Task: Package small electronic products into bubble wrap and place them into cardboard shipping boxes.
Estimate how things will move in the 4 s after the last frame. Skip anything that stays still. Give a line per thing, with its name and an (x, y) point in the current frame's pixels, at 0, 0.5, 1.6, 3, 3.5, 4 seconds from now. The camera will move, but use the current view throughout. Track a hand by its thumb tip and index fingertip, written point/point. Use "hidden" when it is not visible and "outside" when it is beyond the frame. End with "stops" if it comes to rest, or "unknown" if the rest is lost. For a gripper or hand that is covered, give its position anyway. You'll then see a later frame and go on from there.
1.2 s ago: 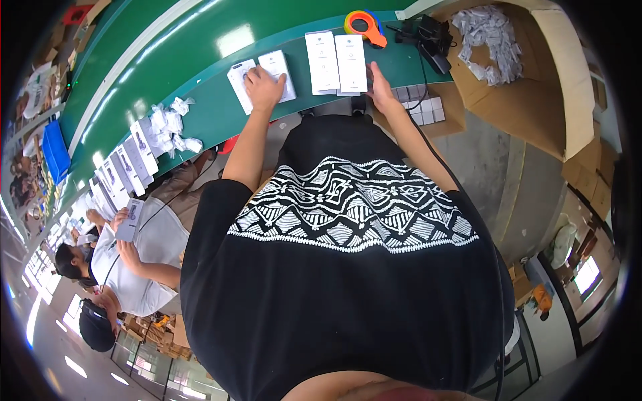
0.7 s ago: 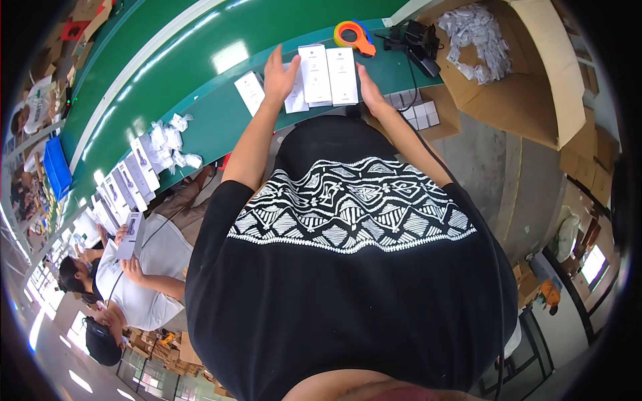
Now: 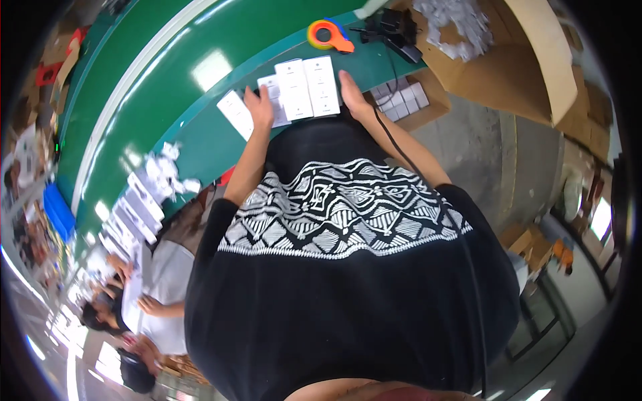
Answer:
bunch of white product boxes: (299, 91) (291, 133) (343, 84) (332, 85) (342, 92) (350, 91)
left hand: (264, 85)/(246, 83) (251, 130)/(249, 133) (301, 75)/(292, 72) (318, 97)/(304, 90) (333, 97)/(323, 90) (351, 99)/(336, 88)
right hand: (323, 73)/(317, 76) (318, 107)/(305, 115) (367, 49)/(365, 46) (341, 72)/(341, 67) (353, 90)/(347, 76) (361, 91)/(355, 78)

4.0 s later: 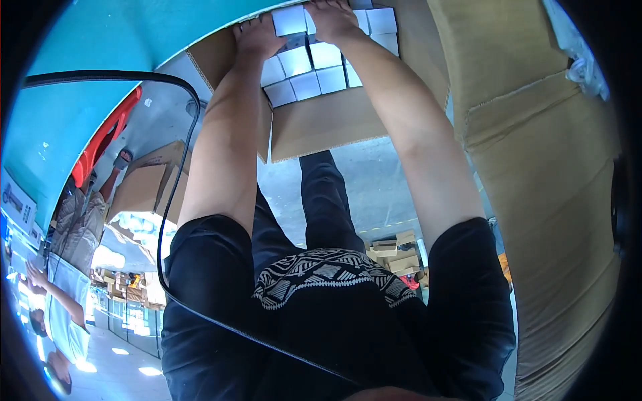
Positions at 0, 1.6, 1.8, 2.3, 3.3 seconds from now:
left hand: (286, 35)/(268, 11) (313, 101)/(309, 92) (315, 102)/(311, 92) (319, 102)/(315, 92) (321, 98)/(316, 90)
right hand: (310, 25)/(308, 1) (255, 32)/(261, 20) (259, 31)/(265, 17) (261, 34)/(266, 19) (264, 26)/(270, 18)

